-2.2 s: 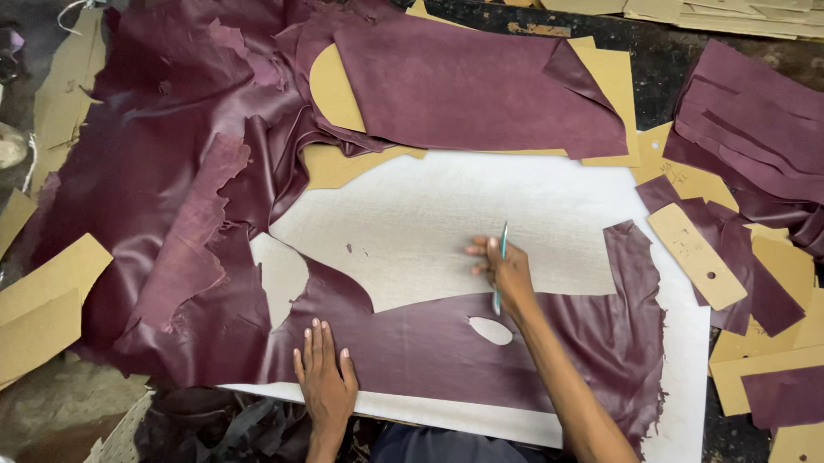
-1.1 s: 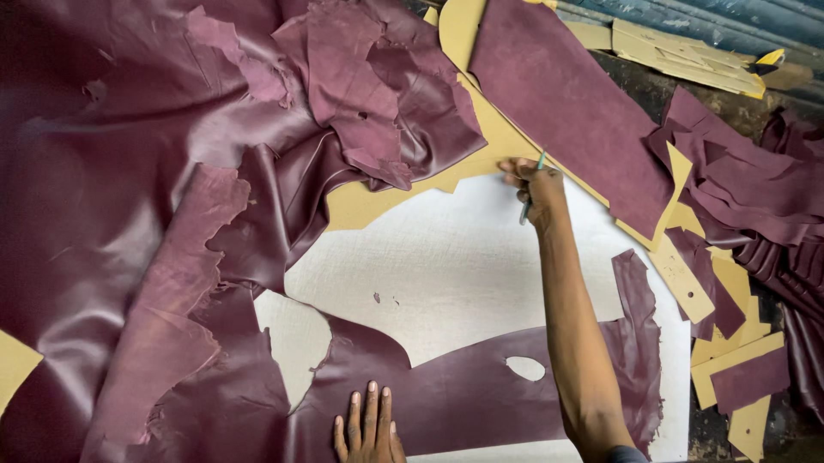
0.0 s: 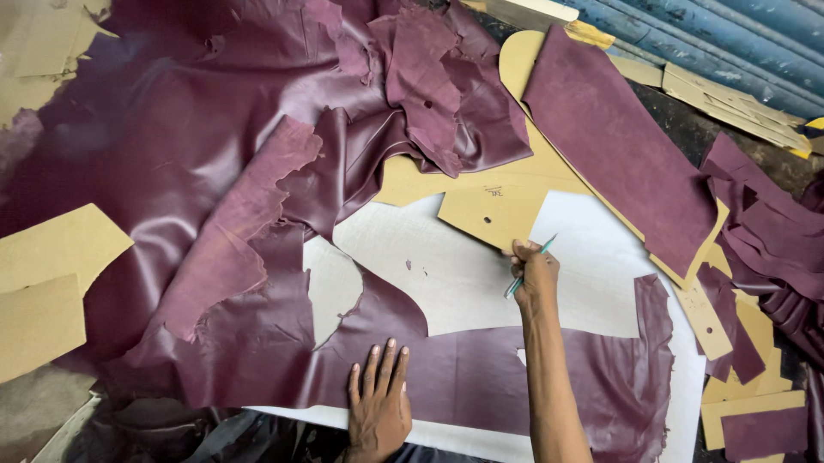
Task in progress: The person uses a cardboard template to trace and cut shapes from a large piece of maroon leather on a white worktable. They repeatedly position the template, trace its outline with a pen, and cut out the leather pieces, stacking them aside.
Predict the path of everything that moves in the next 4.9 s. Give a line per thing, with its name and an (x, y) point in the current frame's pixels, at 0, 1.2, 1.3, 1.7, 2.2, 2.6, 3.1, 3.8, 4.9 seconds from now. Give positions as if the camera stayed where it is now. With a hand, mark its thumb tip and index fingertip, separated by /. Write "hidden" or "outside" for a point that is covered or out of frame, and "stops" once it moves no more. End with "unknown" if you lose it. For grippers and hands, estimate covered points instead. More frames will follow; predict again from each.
teal pen-like cutting knife: (530, 265) (520, 240) (520, 241) (541, 237) (542, 236) (542, 232) (542, 231) (469, 187) (595, 395)
notched cardboard template marked 3XL: (494, 206) (479, 188) (482, 189) (508, 186) (517, 184) (519, 181) (518, 181) (510, 172) (497, 347)
large maroon leather hide: (257, 212) (220, 216) (214, 211) (227, 182) (243, 161) (261, 164) (266, 232) stops
long curved cardboard template: (457, 180) (457, 180) (457, 180) (457, 180) (457, 180) (457, 180) (494, 121) (549, 104) (536, 130)
left hand: (403, 389)/(401, 348) (410, 157)/(408, 152) (396, 130)/(398, 133) (422, 69)/(410, 87) (413, 75)/(415, 86) (443, 65)/(442, 63) (443, 164)/(476, 129) (473, 136)/(493, 103) (460, 244)/(473, 223)
right hand: (518, 242)/(519, 241) (494, 240)/(500, 235) (496, 241)/(501, 234) (520, 241)/(526, 235) (522, 239)/(527, 233) (521, 238)/(527, 231) (522, 230)/(537, 222) (461, 187)/(463, 190) (575, 357)/(565, 344)

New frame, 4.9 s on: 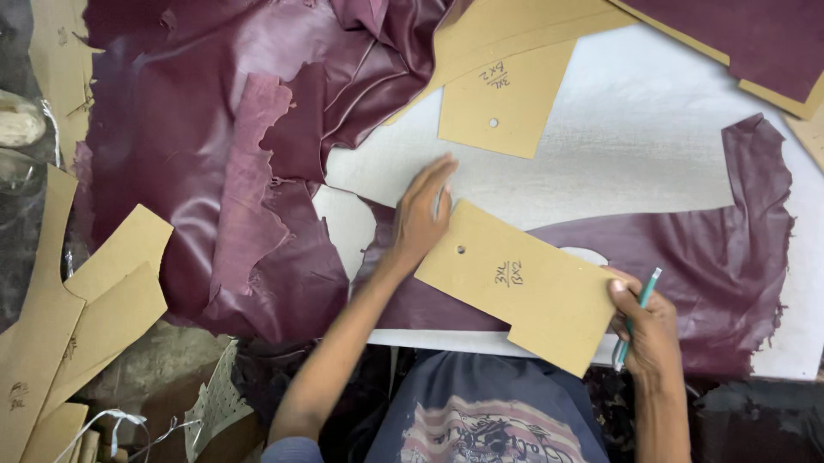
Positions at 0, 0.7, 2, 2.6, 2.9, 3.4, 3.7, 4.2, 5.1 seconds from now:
teal pen-like cutting knife: (637, 318) (603, 360) (566, 330) (570, 334) (571, 333) (578, 336) (579, 338) (495, 238) (458, 240)
notched cardboard template marked 3XL: (518, 283) (593, 254) (461, 274) (463, 279) (463, 277) (465, 275) (466, 276) (440, 280) (455, 283)
left hand: (445, 189)/(451, 164) (362, 305)/(345, 277) (399, 317)/(392, 293) (400, 322)/(396, 304) (400, 324)/(397, 305) (403, 324)/(400, 307) (403, 322)/(400, 304) (455, 306)/(435, 273) (473, 297)/(450, 260)
right hand: (607, 280)/(598, 266) (570, 346)/(578, 334) (535, 326)/(545, 312) (538, 329)/(548, 317) (540, 326)/(548, 314) (550, 329)/(553, 314) (547, 327)/(553, 314) (475, 250)/(487, 228) (464, 246)/(461, 237)

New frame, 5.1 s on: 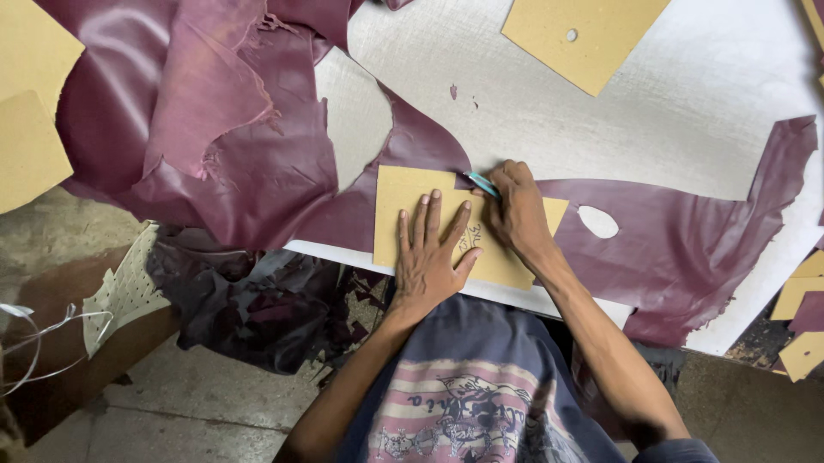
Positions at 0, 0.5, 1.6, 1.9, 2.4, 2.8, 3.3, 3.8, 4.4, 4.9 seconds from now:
teal pen-like cutting knife: (482, 184) (479, 174) (478, 148) (485, 158) (482, 140) (470, 208) (468, 205) (552, 277) (563, 284) (571, 295)
notched cardboard template marked 3XL: (463, 231) (462, 230) (458, 226) (460, 226) (461, 214) (478, 228) (474, 233) (477, 221) (480, 211) (480, 214)
large maroon leather hide: (232, 96) (232, 96) (232, 96) (232, 96) (232, 96) (233, 50) (228, 62) (280, 104) stops
left hand: (478, 251)/(466, 205) (479, 252)/(466, 204) (473, 239)/(466, 192) (476, 238)/(468, 191) (464, 222)/(452, 175) (400, 157)/(387, 146) (379, 148)/(372, 152) (352, 159)/(354, 154) (395, 251)/(396, 219) (390, 250)/(397, 227)
right hand: (486, 193)/(486, 182) (471, 185)/(483, 179) (472, 151)/(467, 147) (468, 156)/(474, 150) (470, 151)/(478, 150) (455, 210)/(465, 179) (444, 209)/(471, 163) (522, 273)/(543, 245) (535, 274)/(556, 254) (541, 278)/(552, 263)

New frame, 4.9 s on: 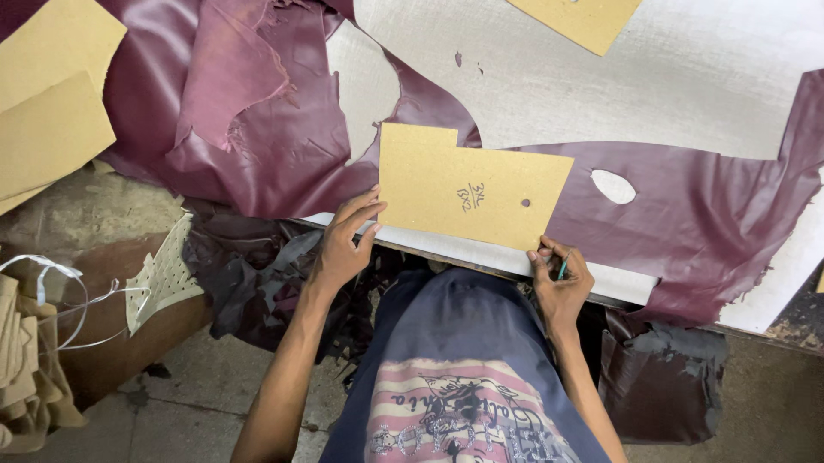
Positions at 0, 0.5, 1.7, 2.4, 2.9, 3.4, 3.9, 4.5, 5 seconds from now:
teal pen-like cutting knife: (563, 269) (522, 225) (408, 169) (565, 264) (574, 264) (568, 261) (372, 190) (372, 64) (357, 114)
notched cardboard template marked 3XL: (466, 190) (478, 193) (467, 189) (481, 188) (482, 193) (478, 191) (451, 174) (423, 174) (427, 172)
large maroon leather hide: (251, 77) (251, 77) (259, 94) (267, 114) stops
left hand: (380, 228)/(385, 205) (358, 230)/(351, 216) (375, 217)/(367, 231) (395, 228)/(397, 212) (394, 230)/(397, 218) (396, 232)/(395, 217) (458, 220)/(423, 192) (442, 214)/(401, 159) (443, 222)/(406, 165)
right hand: (531, 254)/(542, 239) (508, 209)/(499, 188) (393, 175)/(395, 143) (540, 260)/(556, 239) (548, 259)/(559, 241) (546, 257)/(554, 253) (404, 191)/(364, 178) (385, 126)/(364, 133) (378, 120)/(354, 103)

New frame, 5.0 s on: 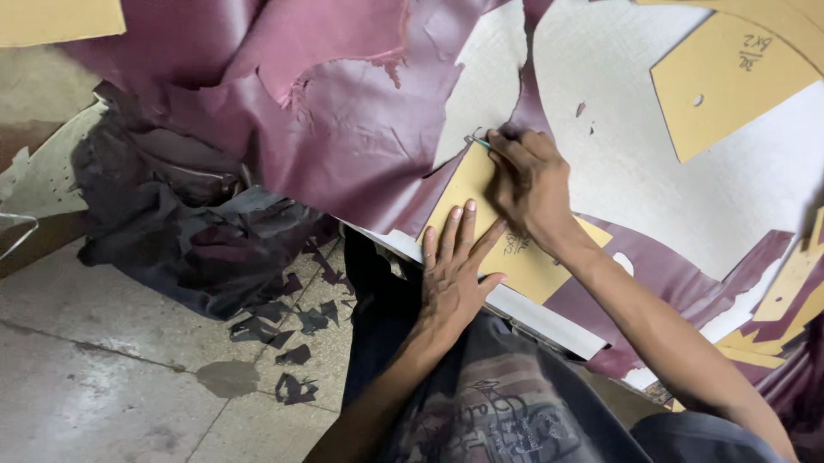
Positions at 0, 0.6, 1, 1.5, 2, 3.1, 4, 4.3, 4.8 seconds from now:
teal pen-like cutting knife: (484, 144) (564, 225) (562, 211) (559, 220) (572, 223) (591, 354) hidden hidden (577, 346)
notched cardboard template marked 3XL: (512, 231) (536, 244) (541, 250) (540, 246) (541, 253) (564, 274) (547, 268) stops
left hand: (501, 280)/(501, 218) (507, 273)/(538, 204) (503, 244)/(542, 204) (506, 253)/(547, 201) (515, 277)/(550, 207) (536, 297)/(577, 229) (493, 271)/(563, 215) (502, 278)/(571, 214) (509, 287)/(565, 218)
right hand: (502, 163)/(491, 134) (566, 239)/(571, 223) (559, 227)/(564, 215) (560, 236)/(564, 218) (567, 262)/(577, 229) (592, 346)/(606, 335) (471, 305)/(469, 278) (472, 307)/(475, 285) (579, 366)/(583, 344)

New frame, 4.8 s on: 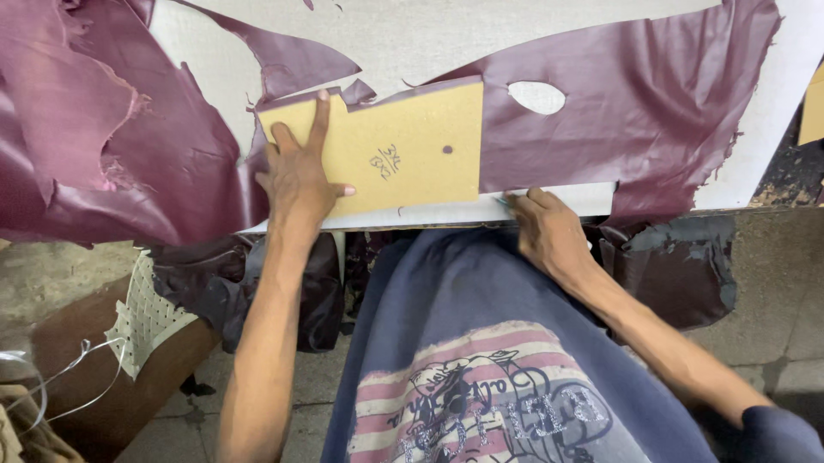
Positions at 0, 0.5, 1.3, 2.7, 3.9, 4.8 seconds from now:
teal pen-like cutting knife: (505, 202) (525, 254) (612, 261) (473, 204) (437, 126) (497, 207)
notched cardboard template marked 3XL: (380, 152) (420, 226) (554, 176) (368, 183) (350, 188) (387, 250)
small notched maroon leather panel: hidden (378, 137) (386, 149) (396, 131) hidden (393, 229)
left hand: (354, 197)/(327, 98) (350, 216)/(320, 172) (310, 156)/(296, 161) (281, 176)/(285, 164) (257, 189)/(247, 167) (332, 278)/(345, 252)
right hand: (526, 221)/(507, 197) (495, 240)/(500, 228) (609, 228)/(606, 230) (443, 201)/(459, 212) (421, 152)/(437, 120) (474, 237)/(470, 220)

